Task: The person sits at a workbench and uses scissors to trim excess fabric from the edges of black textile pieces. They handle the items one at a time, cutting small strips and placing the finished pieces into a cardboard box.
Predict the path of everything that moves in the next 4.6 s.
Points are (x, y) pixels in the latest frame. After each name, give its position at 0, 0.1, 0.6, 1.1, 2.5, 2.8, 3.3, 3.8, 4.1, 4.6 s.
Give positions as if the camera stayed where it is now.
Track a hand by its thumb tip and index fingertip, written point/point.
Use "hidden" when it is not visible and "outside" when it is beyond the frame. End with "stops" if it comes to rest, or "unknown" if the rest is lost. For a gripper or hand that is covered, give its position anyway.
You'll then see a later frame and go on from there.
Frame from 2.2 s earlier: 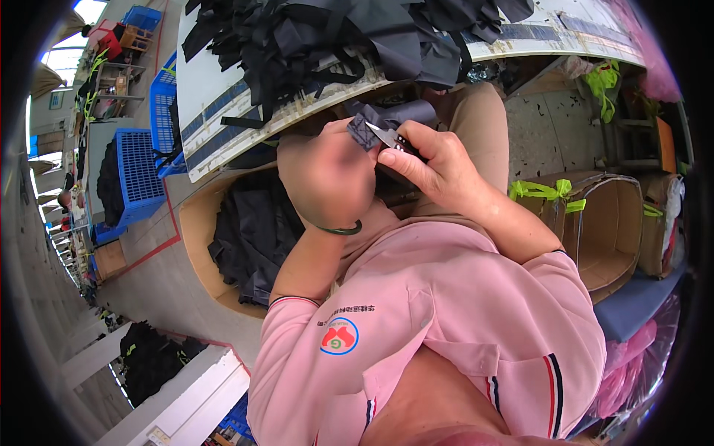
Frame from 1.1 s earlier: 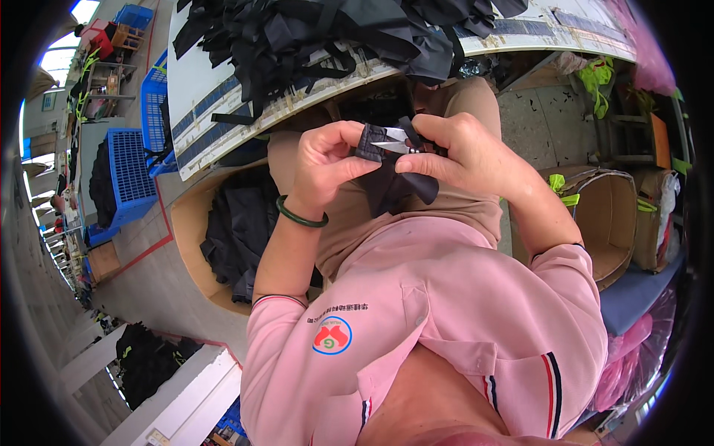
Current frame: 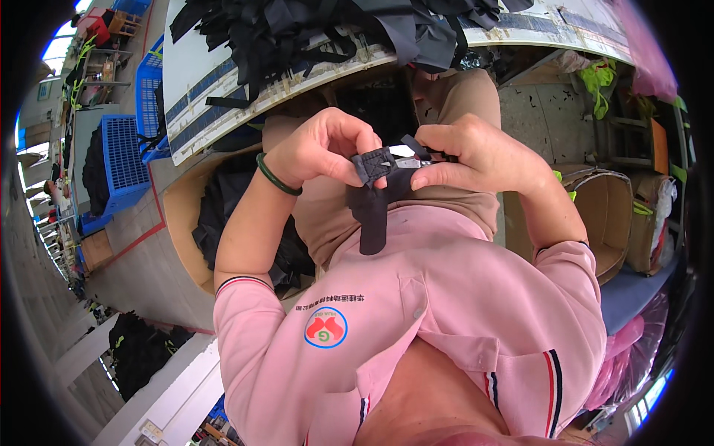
small thread snips: (417, 157) (415, 160) (408, 169) (408, 169) (405, 131) (411, 130) (445, 52) (382, 44) (447, 146) (450, 46)
black fabric piece: (374, 195) (372, 196) (368, 204) (369, 208) (395, 142) (394, 143) (297, 170) (239, 220) hidden hidden
black fabric piece: hidden hidden hidden hidden hidden hidden (397, 28) (370, 3) (404, 116) (326, 129)
left hand: (357, 184)/(368, 172) (360, 185)/(372, 175) (362, 192)/(376, 184) (368, 196)/(381, 189) (387, 137)/(387, 125) (385, 140)/(386, 126) (264, 225)/(260, 218) (304, 158)/(301, 136) (412, 197)/(436, 126) (369, 155)/(352, 115)
right hand: (417, 190)/(435, 159) (416, 193)/(433, 161) (413, 195)/(433, 165) (413, 196)/(432, 171) (400, 157)/(432, 138) (406, 146)/(434, 137) (423, 60)/(438, 56) (381, 56)/(390, 48) (423, 170)/(423, 161) (403, 45)/(423, 68)

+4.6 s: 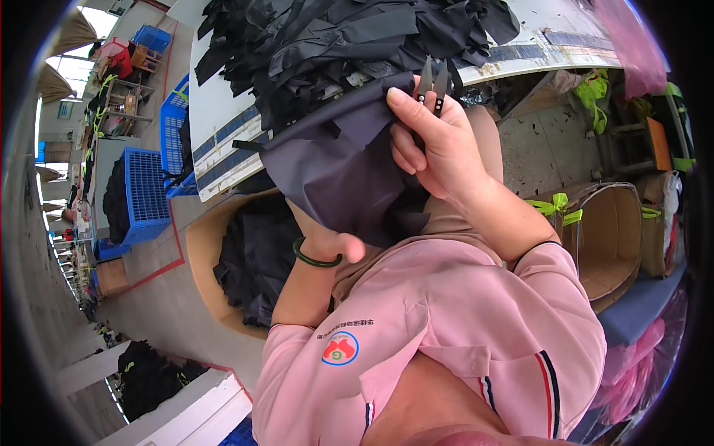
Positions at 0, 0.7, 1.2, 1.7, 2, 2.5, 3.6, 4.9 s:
small thread snips: (432, 91) (413, 108) (409, 78) (383, 110) (399, 118) (404, 132) (404, 121) (378, 167)
black fabric piece: (340, 167) (344, 152) (325, 132) (318, 159) (326, 172) (340, 184) (375, 167) (370, 153)
left hand: (378, 190)/(362, 156) (323, 152)/(337, 128) (226, 148)/(238, 144) (330, 165)/(308, 129) (338, 166)/(330, 157) (340, 177)/(345, 168) (365, 169)/(359, 159) (364, 172)/(354, 167)
right hand: (395, 95)/(413, 112) (384, 120)/(389, 121) (365, 99)/(378, 100) (342, 134)/(346, 129) (359, 140)/(366, 125) (376, 170)/(376, 162) (375, 141)/(375, 143) (368, 187)/(383, 177)

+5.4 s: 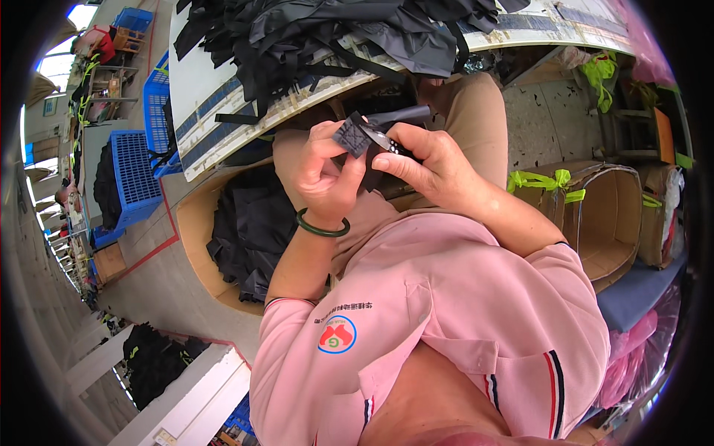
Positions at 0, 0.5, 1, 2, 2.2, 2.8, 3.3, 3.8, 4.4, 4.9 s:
small thread snips: (387, 143) (389, 142) (400, 145) (407, 156) (409, 163) (412, 186) (409, 189) (408, 186) (401, 151) (403, 154)
black fabric piece: (366, 132) (370, 138) (377, 167) (386, 179) (387, 199) (370, 225) (372, 233) (376, 233) (386, 169) (386, 174)
left hand: (361, 148)/(352, 146) (374, 159)/(355, 156) (363, 171)/(360, 158) (377, 182)/(374, 174) (370, 193)/(370, 184) (360, 206)/(374, 198) (367, 211)/(381, 208) (374, 211)/(384, 205) (377, 157)/(377, 145) (382, 163)/(380, 151)
right hand: (375, 166)/(389, 156) (379, 163)/(394, 158) (396, 175)/(424, 161) (406, 181)/(423, 164) (409, 189)/(420, 170) (419, 213)/(424, 182) (415, 215)/(421, 188) (417, 211)/(417, 186) (400, 177)/(418, 148) (403, 178)/(422, 155)

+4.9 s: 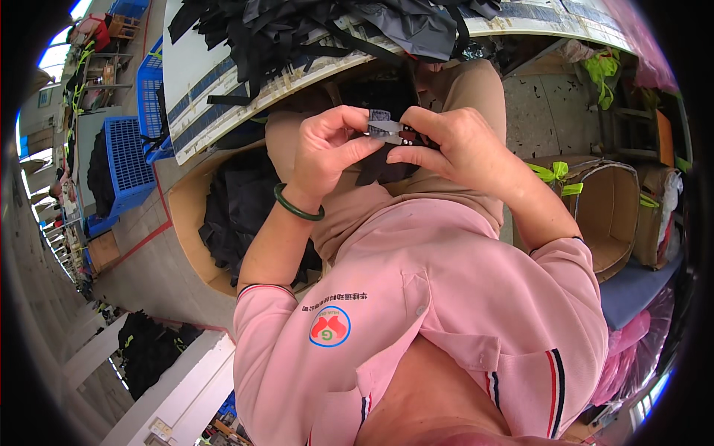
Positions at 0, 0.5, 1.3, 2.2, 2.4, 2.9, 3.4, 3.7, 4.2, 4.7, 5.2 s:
small thread snips: (398, 134) (411, 123) (390, 138) outside outside (411, 6) outside (535, 0) outside (501, 11) (448, 21)
black fabric piece: (379, 154) (375, 144) (378, 158) (282, 242) (258, 220) hidden hidden hidden hidden hidden hidden
black fabric piece: hidden hidden hidden outside outside outside (555, 117) (437, 65) (399, 57) (406, 52) (380, 61)
black fabric piece with straps: hidden hidden hidden hidden hidden (257, 49) (281, 51) (277, 64) (267, 58) outside outside
left hand: (376, 143)/(374, 130) (365, 140)/(365, 128) (374, 150)/(374, 136) (303, 259)/(297, 262) (289, 226)/(286, 228) (243, 115)/(231, 86) (327, 59)/(312, 47) (304, 46)/(291, 55) (280, 52)/(264, 21) outside (288, 24)/(302, 22)
right hand: (397, 159)/(418, 136) (403, 147)/(429, 129) (394, 163)/(413, 135) outside/(357, 0) outside (364, 31)/(391, 25) (632, 82)/(622, 30) (495, 8)/outside outside/(442, 4) (462, 14)/(455, 13) (411, 36)/(414, 41)

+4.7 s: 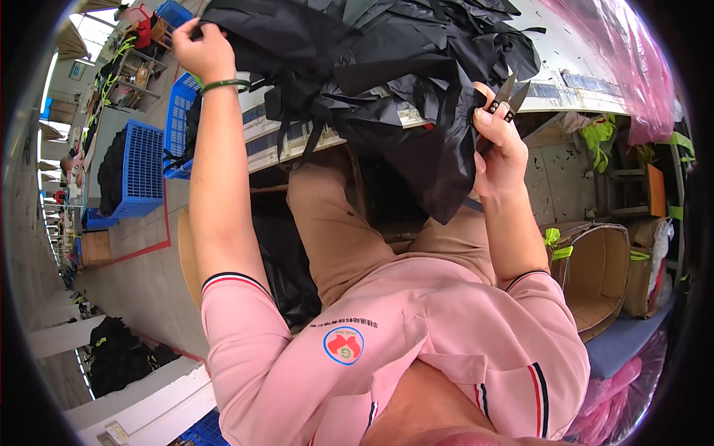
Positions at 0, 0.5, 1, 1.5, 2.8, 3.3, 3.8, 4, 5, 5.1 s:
small thread snips: (502, 106) (463, 113) (381, 130) (406, 144) (399, 132) (402, 141) (425, 157) (406, 168) (397, 151) (398, 152)
black fabric piece: (430, 134) (407, 137) (303, 179) (368, 209) (338, 160) (347, 198) (359, 217) (384, 229) (373, 203) (373, 204)
black fabric piece with straps: (268, 39) (342, 51) hidden hidden hidden hidden hidden hidden hidden hidden
left hand: (212, 21)/(205, 19) (336, 89)/(345, 89) (253, 159)/(288, 129) (315, 182)/(347, 158) (347, 181)/(323, 145) (357, 190)/(346, 171) (352, 202)/(352, 185) (390, 194)/(401, 173) (359, 195)/(358, 178) (361, 194)/(359, 180)
right hand: (474, 108)/(470, 106) (436, 123)/(437, 126) (343, 157)/(360, 159) (376, 158)/(386, 162) (354, 161)/(371, 156) (372, 174)/(382, 137) (396, 193)/(397, 187) (376, 202)/(377, 195) (374, 171)/(373, 171) (376, 172)/(374, 174)

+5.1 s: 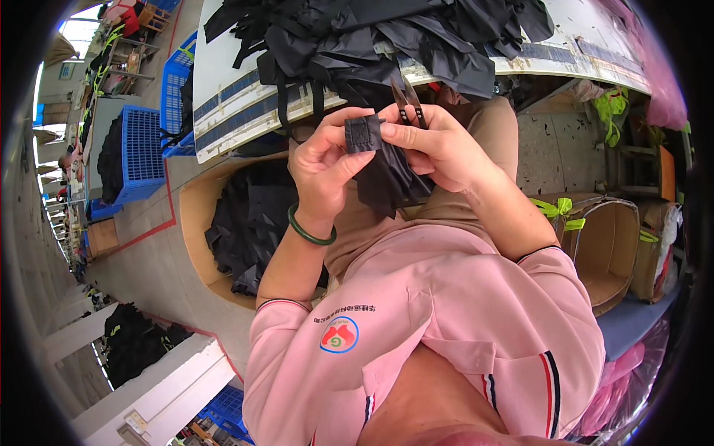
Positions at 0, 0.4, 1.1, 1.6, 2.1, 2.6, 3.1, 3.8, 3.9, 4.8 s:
small thread snips: (408, 107) (401, 108) (388, 141) (392, 141) (398, 142) (408, 143) (414, 152) (416, 159) (417, 160) (419, 191)
black fabric piece: (382, 165) (385, 173) (374, 125) (375, 130) (379, 133) (379, 161) (386, 174) (391, 180) (391, 181) (378, 224)
left hand: (368, 155)/(365, 139) (371, 162)/(368, 149) (367, 138)/(361, 130) (374, 144)/(367, 135) (380, 152)/(372, 144) (376, 157)/(371, 148) (379, 170)/(376, 159) (387, 181)/(386, 169) (387, 182)/(387, 170) (373, 210)/(383, 204)
right hand: (384, 129)/(382, 132) (387, 133)/(385, 130) (377, 163)/(397, 169) (381, 162)/(404, 158) (386, 161)/(411, 160) (401, 165)/(418, 162) (413, 178)/(439, 167) (414, 181)/(438, 169) (416, 182)/(439, 171) (425, 218)/(434, 194)

